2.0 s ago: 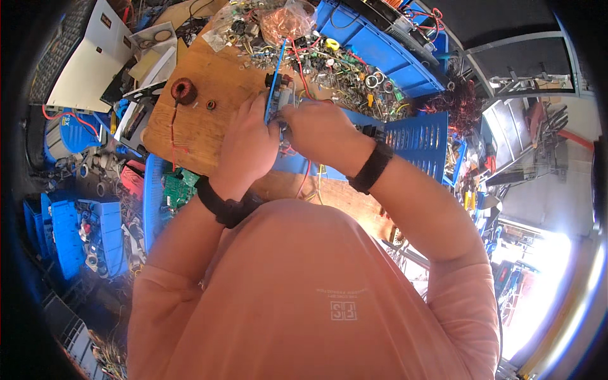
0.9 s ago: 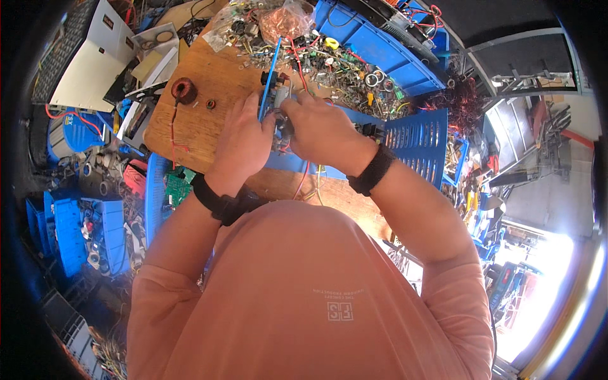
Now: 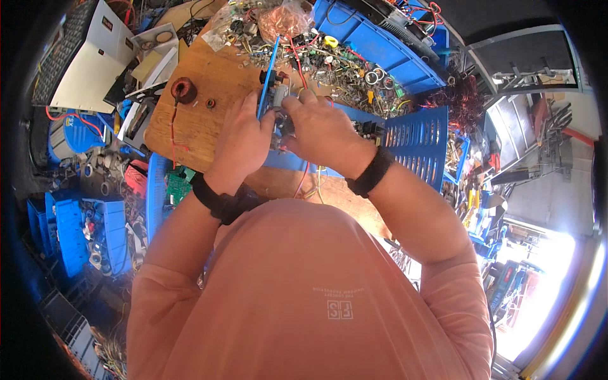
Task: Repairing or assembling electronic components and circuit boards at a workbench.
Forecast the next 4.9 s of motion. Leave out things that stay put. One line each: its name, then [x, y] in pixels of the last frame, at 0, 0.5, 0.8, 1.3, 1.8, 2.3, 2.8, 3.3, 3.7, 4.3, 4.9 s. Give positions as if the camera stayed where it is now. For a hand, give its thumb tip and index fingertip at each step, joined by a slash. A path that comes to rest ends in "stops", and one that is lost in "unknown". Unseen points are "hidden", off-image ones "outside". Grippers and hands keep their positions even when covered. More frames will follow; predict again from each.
right hand: [288, 130]/[297, 109] [297, 127]/[297, 114] [293, 131]/[298, 111] [300, 126]/[300, 112] [296, 129]/[296, 112] [295, 131]/[298, 112] [289, 136]/[296, 113] [287, 137]/[297, 114] [295, 126]/[299, 108] stops

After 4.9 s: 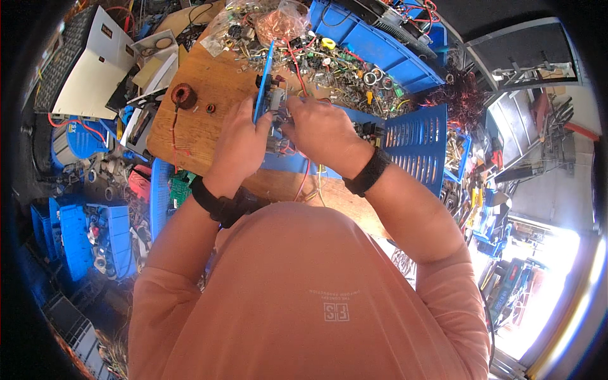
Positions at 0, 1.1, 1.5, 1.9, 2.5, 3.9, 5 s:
blue metal inverter chassis: [363, 131] [361, 132] [365, 131] [374, 131] [362, 133] [353, 133] [349, 129]
dark green-handled screwdriver: [288, 123] [289, 120] [293, 116] [306, 122] [306, 140] hidden hidden
right hand: [296, 130]/[295, 113] [289, 128]/[297, 103] [298, 127]/[302, 114] [311, 128]/[311, 107] [308, 148]/[310, 125] [283, 136]/[285, 117] [276, 142]/[276, 131]

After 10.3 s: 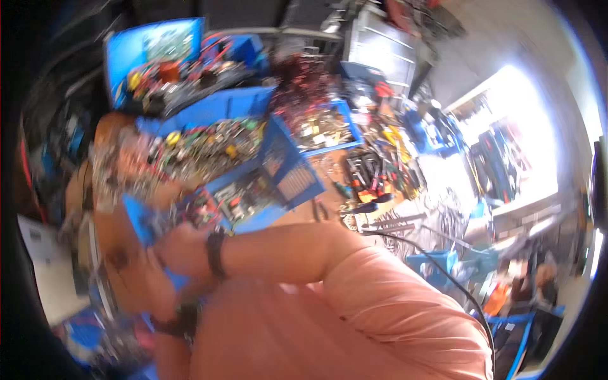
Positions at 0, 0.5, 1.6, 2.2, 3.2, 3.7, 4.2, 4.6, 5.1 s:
blue metal inverter chassis: [226, 202] [220, 202] [210, 208] [209, 208] [213, 208] stops
left hand: [153, 255]/[146, 245] [135, 242]/[136, 239] [155, 246]/[154, 239] stops
right hand: [174, 268]/[175, 252] [170, 263]/[164, 254] [177, 242]/[173, 234] [178, 244]/[172, 236] [181, 245]/[174, 236] [184, 250]/[176, 233] [181, 244]/[175, 235] [184, 253]/[174, 235] [187, 242]/[180, 232]

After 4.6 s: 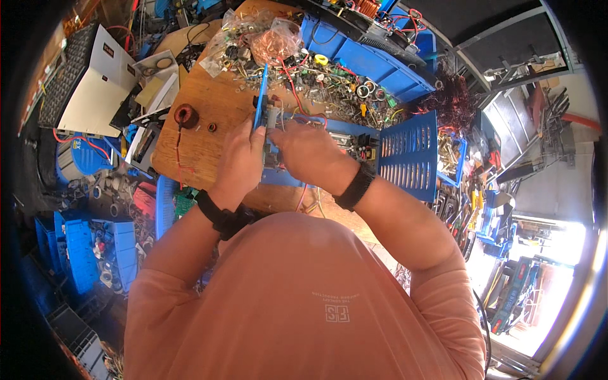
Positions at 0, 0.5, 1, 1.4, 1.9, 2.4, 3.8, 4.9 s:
blue metal inverter chassis: [343, 144] [346, 145] [344, 146] [344, 145] [345, 145] [344, 145] [336, 150] [326, 152]
dark green-handled screwdriver: hidden hidden hidden hidden hidden [280, 153] [470, 198] [424, 205]
left hand: [259, 128]/[258, 124] [259, 129]/[258, 121] [259, 129]/[258, 123] [260, 129]/[257, 121] [260, 128]/[258, 127] [259, 129]/[258, 124] [248, 127]/[243, 126] [235, 127]/[226, 121]
right hand: [279, 159]/[282, 137] [290, 152]/[289, 139] [282, 153]/[284, 136] [284, 153]/[285, 136] [286, 160]/[288, 135] [280, 154]/[284, 131] [462, 215]/[470, 210] [358, 225]/[355, 219]

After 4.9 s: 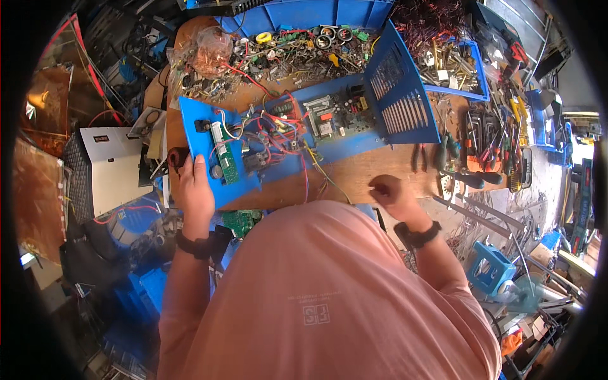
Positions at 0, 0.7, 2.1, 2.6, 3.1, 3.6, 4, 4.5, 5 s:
right hand: [376, 190]/[372, 183] [262, 154]/[264, 162] [266, 132]/[263, 134] [262, 167]/[265, 172] [251, 159]/[247, 148] [236, 152]/[240, 150] [244, 163]/[237, 162] [230, 153]/[231, 147] [234, 126]/[230, 126]

